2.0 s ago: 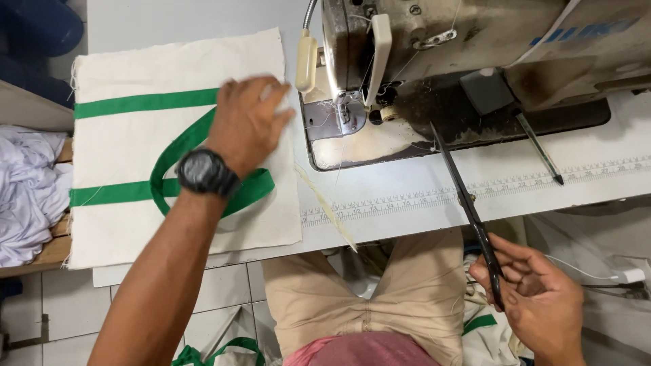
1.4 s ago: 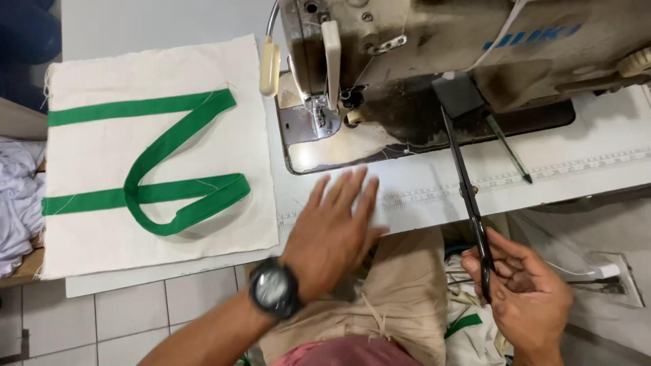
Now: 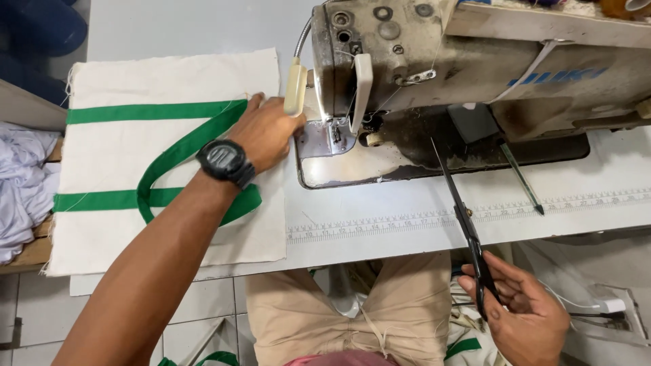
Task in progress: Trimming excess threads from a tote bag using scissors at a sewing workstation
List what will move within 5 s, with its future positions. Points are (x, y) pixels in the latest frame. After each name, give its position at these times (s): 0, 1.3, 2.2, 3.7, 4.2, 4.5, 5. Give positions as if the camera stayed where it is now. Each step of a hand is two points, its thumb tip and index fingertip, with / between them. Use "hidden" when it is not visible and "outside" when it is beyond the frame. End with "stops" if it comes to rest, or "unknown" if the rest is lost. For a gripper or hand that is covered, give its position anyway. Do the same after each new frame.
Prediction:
cream tote bag with green handles: (169, 163) (163, 168) (170, 227) (206, 259) (222, 243) (307, 285) (338, 280)
black tailor scissors: (464, 213) (443, 153) (434, 166) stops
left hand: (278, 133)/(304, 117) (187, 192)/(151, 156) (192, 221)/(196, 155) (172, 176)/(153, 167) (125, 165)/(117, 192) (154, 237)/(155, 247) (241, 294)/(239, 280)
right hand: (461, 283)/(484, 252) (466, 204)/(465, 184) (402, 243)/(405, 219) (315, 249)/(316, 218) (383, 253)/(385, 246) (495, 262)/(504, 267) (448, 270)/(466, 263)

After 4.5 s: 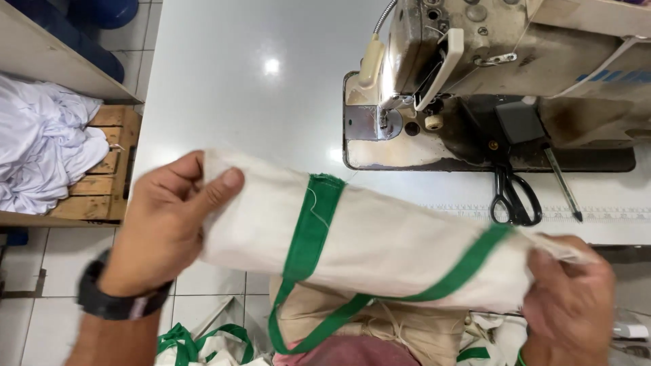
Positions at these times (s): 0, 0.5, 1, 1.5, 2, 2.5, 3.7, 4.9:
cream tote bag with green handles: (361, 244) (392, 243) (379, 210) (370, 197) (373, 196) (369, 195) (358, 205) (382, 182)
left hand: (233, 178)/(232, 187) (299, 244)/(297, 233) (257, 163)/(255, 158) (288, 164)/(293, 153) (305, 138)/(298, 143) (261, 142)/(264, 127) (275, 175)/(254, 170) (266, 154)/(263, 150)
right hand: (539, 250)/(547, 257) (497, 248)/(514, 244) (521, 168)/(533, 171) (412, 200)/(419, 184) (384, 216)/(394, 185) (386, 218)/(395, 186) (376, 230)/(385, 199) (454, 186)/(478, 186)

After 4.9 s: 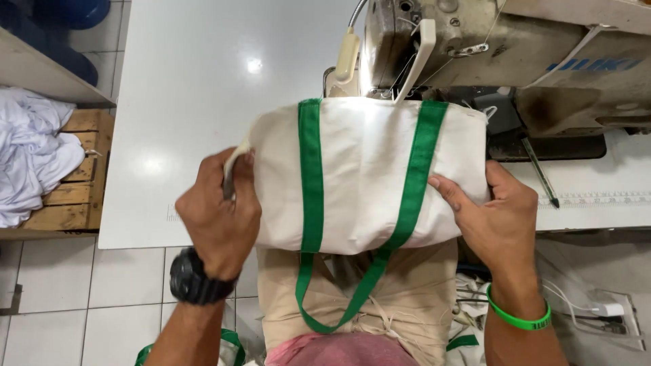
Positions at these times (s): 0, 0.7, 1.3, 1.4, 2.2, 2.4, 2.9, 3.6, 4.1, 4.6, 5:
cream tote bag with green handles: (361, 178) (365, 234) (363, 239) (363, 242) (366, 244) (365, 249) (323, 329) (252, 345) (324, 317) (344, 319) (332, 303)
left hand: (241, 156)/(237, 151) (335, 243)/(349, 240) (321, 254)/(339, 230) (320, 259)/(337, 230) (331, 262)/(336, 231) (323, 258)/(343, 261) (236, 300)/(263, 279) (112, 276)/(140, 234) (275, 177)/(264, 198) (264, 263)/(263, 248) (275, 252)/(270, 241)
right hand: (433, 178)/(457, 177) (374, 254)/(399, 237) (344, 281)/(343, 258) (346, 282)/(343, 258) (330, 295)/(333, 265) (325, 297)/(329, 269) (398, 332)/(401, 236) (376, 299)/(401, 270) (388, 301)/(417, 297) (451, 262)/(486, 244) (426, 248)/(448, 226)

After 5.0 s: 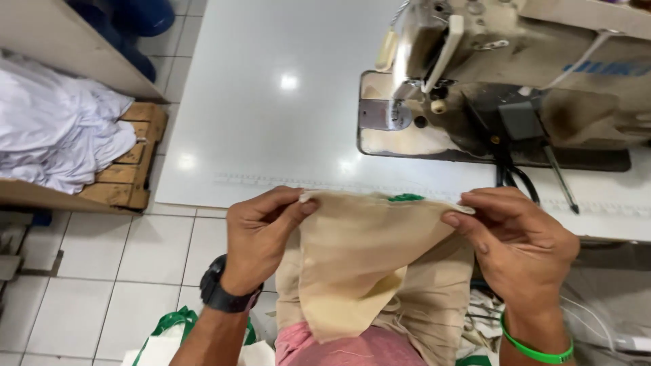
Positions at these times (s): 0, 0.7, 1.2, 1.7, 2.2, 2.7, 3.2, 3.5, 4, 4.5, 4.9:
cream tote bag with green handles: (356, 254) (362, 254) (351, 258) (358, 259) (356, 258) (359, 235) (382, 235) (379, 236) (375, 237) (388, 230) (395, 228)
left hand: (311, 205)/(308, 196) (309, 205)/(304, 202) (304, 213)/(298, 205) (312, 215)/(305, 207) (308, 208)/(305, 208) (302, 191)/(296, 185) (381, 200)/(390, 170) (378, 201)/(383, 188) (373, 195)/(377, 189) (391, 190)/(397, 161) (395, 181)/(400, 174)
right hand: (446, 214)/(468, 195) (452, 214)/(489, 181) (435, 217)/(450, 206) (445, 212)/(458, 203) (440, 217)/(456, 211) (425, 199)/(432, 195) (411, 194)/(421, 190) (416, 194)/(417, 187) (408, 196)/(411, 187) (403, 176)/(406, 176) (407, 175)/(407, 172)

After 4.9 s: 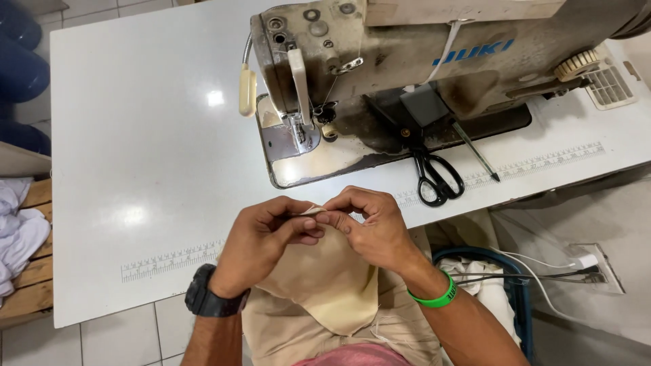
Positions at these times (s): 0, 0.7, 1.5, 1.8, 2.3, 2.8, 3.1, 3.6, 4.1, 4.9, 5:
cream tote bag with green handles: (325, 272) (302, 277) (289, 286) (288, 286) (287, 283) (288, 283) (288, 282) (288, 282) (295, 280) (311, 256) (308, 253)
black tailor scissors: (411, 140) (410, 145) (394, 253) (381, 248) (372, 244) (366, 241) (366, 240) (399, 204) (411, 132) stops
left hand: (312, 220)/(317, 208) (325, 217)/(329, 216) (316, 229)/(322, 229) (315, 232)/(321, 231) (315, 235)/(322, 227) (316, 232)/(322, 227) (317, 232)/(322, 227) (318, 228)/(321, 229) (316, 217)/(318, 221) (270, 130)/(289, 118) (268, 132)/(272, 128)
right hand: (320, 212)/(320, 209) (427, 198)/(426, 165) (409, 318)/(425, 260) (399, 312)/(411, 253) (394, 307)/(401, 247) (387, 304)/(395, 245) (389, 305)/(395, 246) (406, 262)/(422, 219) (420, 173)/(422, 149) (335, 209)/(337, 206) (336, 205)/(339, 205)

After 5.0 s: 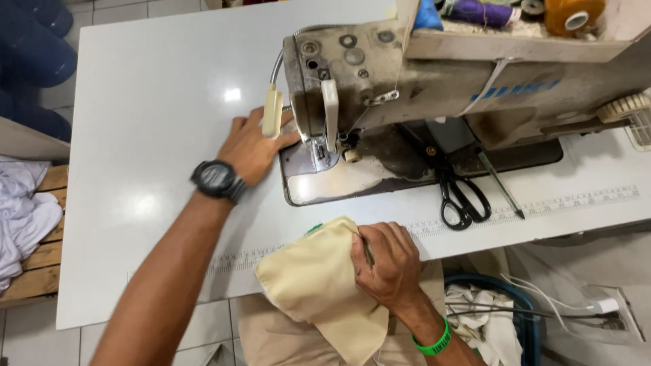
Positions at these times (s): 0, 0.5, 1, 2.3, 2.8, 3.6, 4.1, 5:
cream tote bag with green handles: (323, 283) (323, 286) (323, 285) (327, 301) (324, 343) (304, 332) (341, 321) (192, 226)
left hand: (290, 148)/(294, 143) (336, 188)/(342, 171) (283, 165)/(276, 145) (300, 347)/(280, 302) (283, 365)/(222, 304) (273, 339)/(273, 334) (325, 354)/(325, 348) (203, 55)/(200, 40)
right hand: (357, 235)/(359, 235) (355, 236)/(358, 234) (356, 237)/(358, 234) (370, 258)/(370, 251) (389, 293)/(390, 283) (328, 342)/(340, 291) (356, 355)/(341, 322) (305, 296)/(319, 263)

